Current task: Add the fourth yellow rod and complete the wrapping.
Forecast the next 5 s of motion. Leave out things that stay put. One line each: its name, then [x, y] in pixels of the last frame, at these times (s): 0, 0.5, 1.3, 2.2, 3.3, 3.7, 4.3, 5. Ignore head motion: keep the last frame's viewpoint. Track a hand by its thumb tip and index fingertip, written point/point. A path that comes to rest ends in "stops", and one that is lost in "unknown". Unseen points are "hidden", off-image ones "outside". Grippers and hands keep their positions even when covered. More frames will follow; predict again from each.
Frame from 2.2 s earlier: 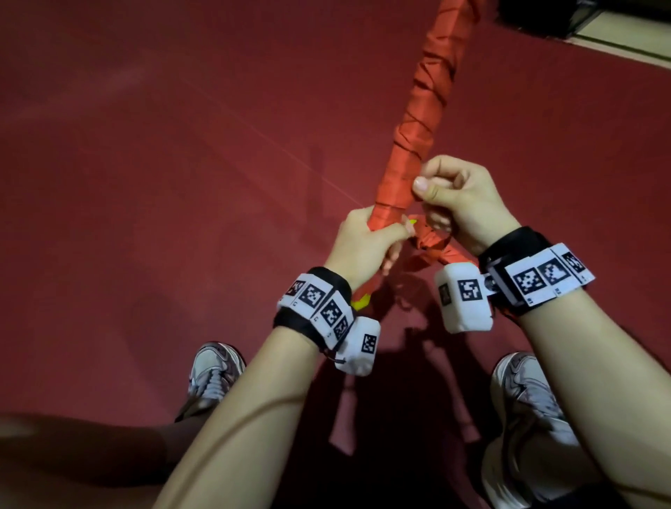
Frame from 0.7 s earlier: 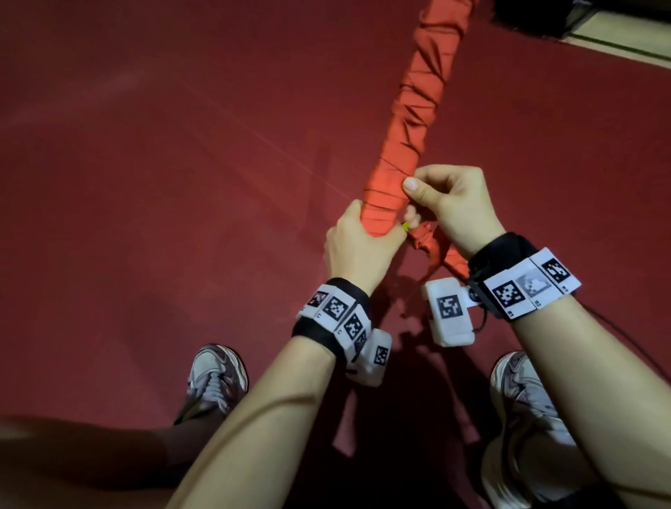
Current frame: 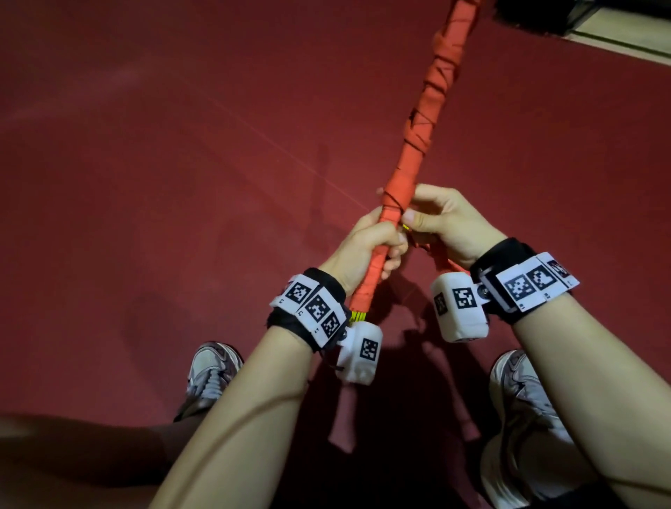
yellow rod bundle wrapped in orange strap: [419, 136] [379, 142] [386, 144] [456, 195] [503, 278] [500, 283] [465, 278] [460, 112]
left hand: [407, 243]/[406, 234] [400, 230]/[389, 223] [425, 252]/[392, 224] [440, 255]/[421, 260] [437, 246]/[455, 240] [440, 265]/[459, 253] [414, 268]/[424, 257] [398, 124]/[399, 110]
right hand: [396, 208]/[383, 196] [393, 189]/[394, 191] [382, 209]/[408, 221] [454, 226]/[414, 207] [457, 272]/[481, 257] [470, 295]/[487, 268] [463, 292]/[473, 265] [476, 116]/[475, 105]

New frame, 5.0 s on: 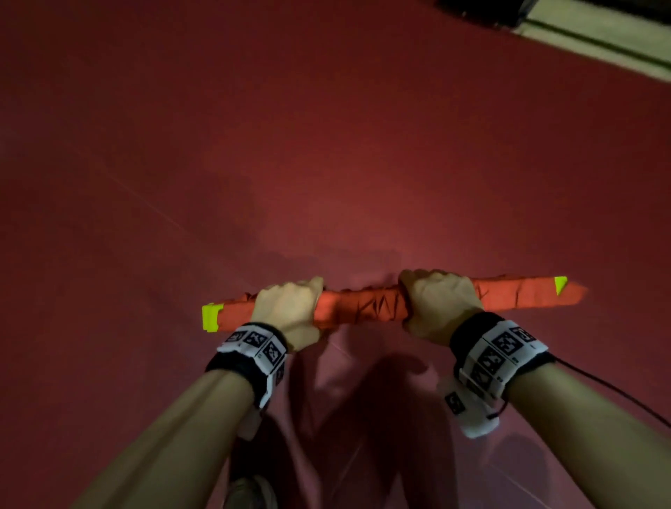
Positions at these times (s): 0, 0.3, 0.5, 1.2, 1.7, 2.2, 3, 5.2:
yellow rod bundle wrapped in orange strap: [388, 303] [425, 57] hidden hidden hidden hidden hidden hidden
left hand: [315, 322]/[315, 296] [224, 171]/[230, 125] unknown
right hand: [407, 318]/[406, 286] [489, 140]/[483, 81] unknown

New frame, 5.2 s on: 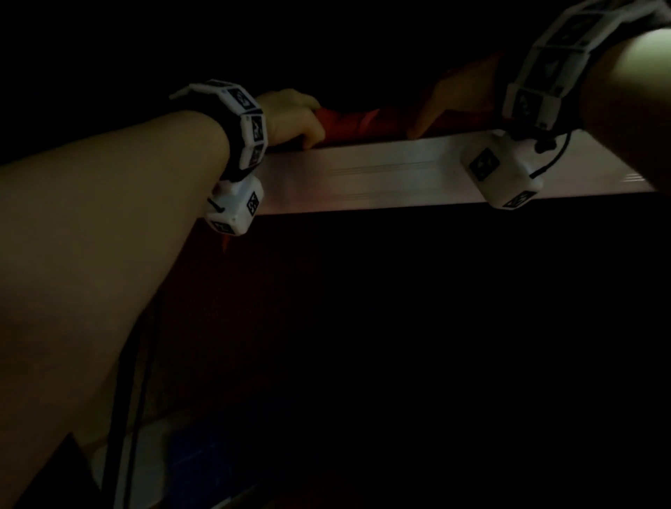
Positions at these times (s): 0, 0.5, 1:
yellow rod bundle wrapped in orange strap: [393, 120] [391, 121] [413, 119]
left hand: [313, 150]/[318, 141] [316, 125]/[319, 100] [279, 238]/[273, 240]

